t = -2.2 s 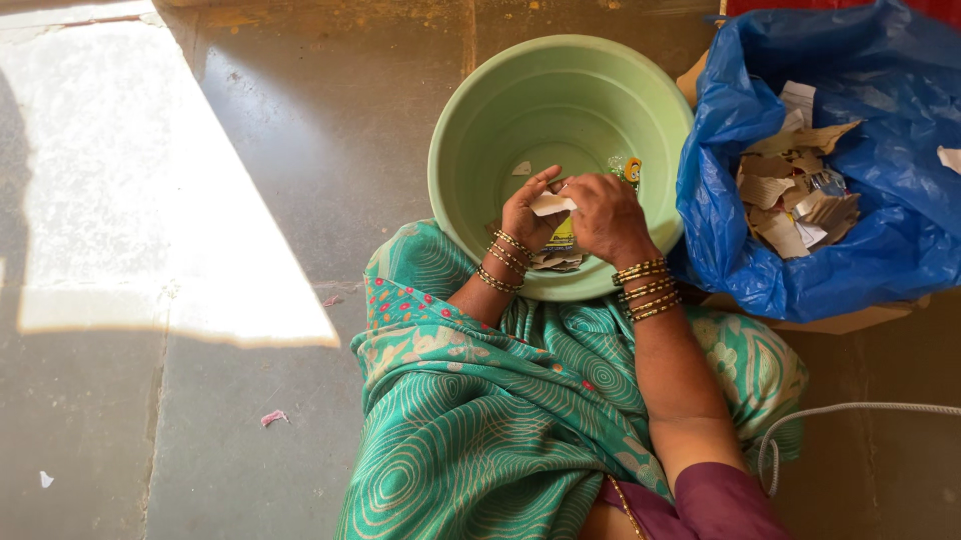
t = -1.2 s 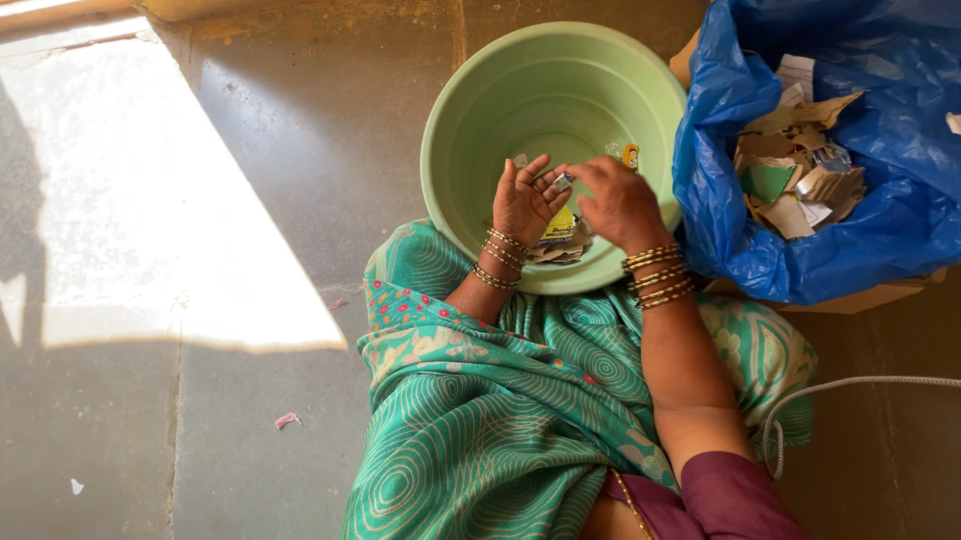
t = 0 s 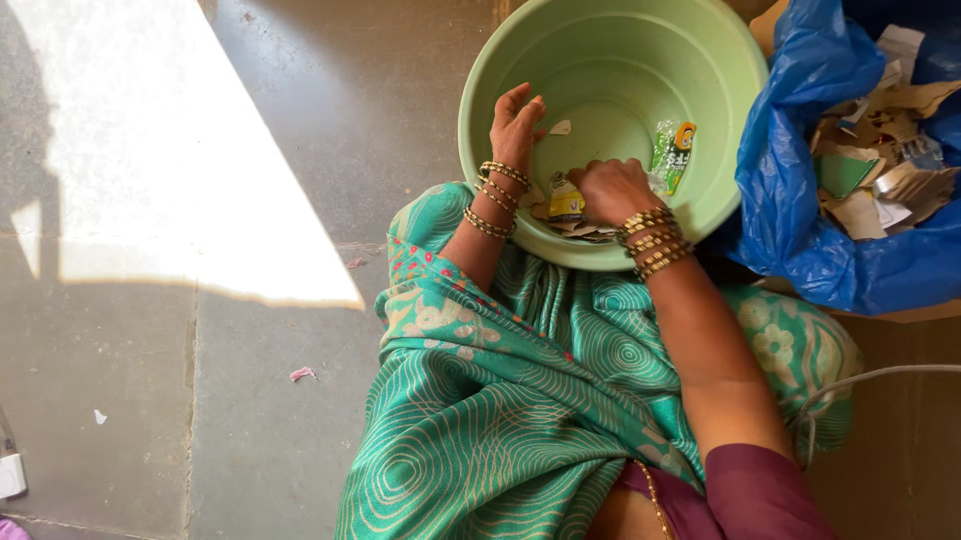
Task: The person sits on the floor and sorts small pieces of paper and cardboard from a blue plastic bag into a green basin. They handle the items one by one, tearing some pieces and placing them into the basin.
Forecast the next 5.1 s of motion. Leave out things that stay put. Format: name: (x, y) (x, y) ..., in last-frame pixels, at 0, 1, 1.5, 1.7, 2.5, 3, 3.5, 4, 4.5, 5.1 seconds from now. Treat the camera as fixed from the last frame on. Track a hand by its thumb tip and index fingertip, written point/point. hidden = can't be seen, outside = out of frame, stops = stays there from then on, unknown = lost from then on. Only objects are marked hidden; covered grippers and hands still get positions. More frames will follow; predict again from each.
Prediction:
yellow and silver wrapper: (566, 199) hidden hidden hidden hidden (593, 191) (648, 118) (599, 155) (620, 187) (618, 178)
pale pink-white paper piece: hidden hidden hidden hidden hidden (574, 195) (620, 116) (574, 118) (623, 143) outside
left hand: (538, 104)/(528, 89) (553, 95)/(552, 80) (554, 96)/(554, 81) (554, 95)/(555, 80) (555, 97)/(558, 81) (556, 99)/(558, 83) (578, 123)/(579, 125) (557, 132)/(578, 126) (593, 177)/(601, 155) (592, 173)/(595, 149)
right hand: (589, 197)/(574, 180) (559, 219)/(559, 198) (554, 221)/(557, 221) (569, 225)/(556, 214) (570, 219)/(559, 216) (596, 177)/(579, 163) (647, 131)/(650, 101) (591, 207)/(569, 178) (618, 144)/(632, 120) (929, 113)/outside

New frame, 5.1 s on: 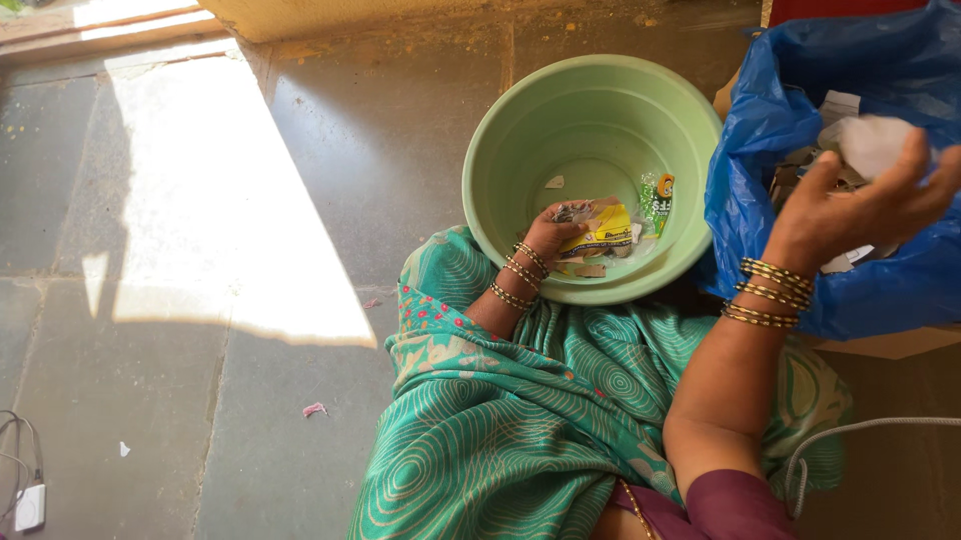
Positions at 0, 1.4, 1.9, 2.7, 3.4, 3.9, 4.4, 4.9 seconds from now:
yellow and silver wrapper: (602, 228) (603, 218) (601, 214) (767, 137) (811, 232) stops
pale pink-white paper piece: (871, 145) (874, 236) stops
brown cardboard strip: hidden hidden hidden (598, 202) (599, 207) (844, 164) (800, 211) (800, 211)
right hand: (841, 159)/(885, 146) (626, 189)/(624, 182) (635, 180)/(627, 171) (821, 162)/(818, 149) (620, 200)/(616, 180) (844, 169)/(880, 140) (600, 210)/(603, 186) (600, 226)/(595, 201)

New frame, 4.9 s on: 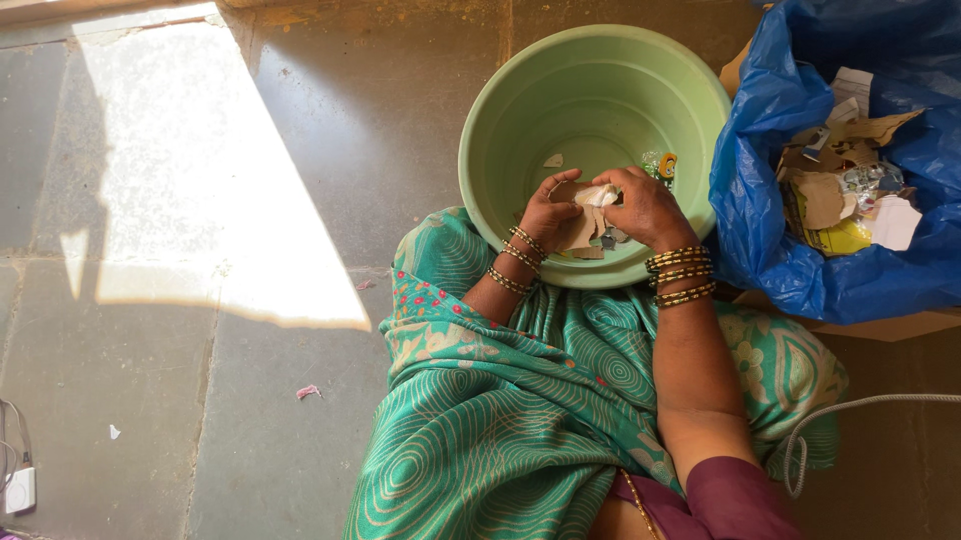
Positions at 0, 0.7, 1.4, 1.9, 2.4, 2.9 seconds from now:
broad tan cardboard piece: hidden (599, 197) (606, 178) (886, 125) (850, 188) (850, 188)
left hand: (579, 210)/(579, 172) (574, 207)/(571, 170) (581, 209)/(578, 176) (576, 206)/(573, 173) (570, 201)/(561, 171) (548, 176)/(567, 171)
right hand: (606, 210)/(601, 183) (807, 137)/(873, 110) (626, 173)/(627, 147) (859, 154)/(911, 135) (585, 211)/(598, 160) (846, 150)/(938, 135)

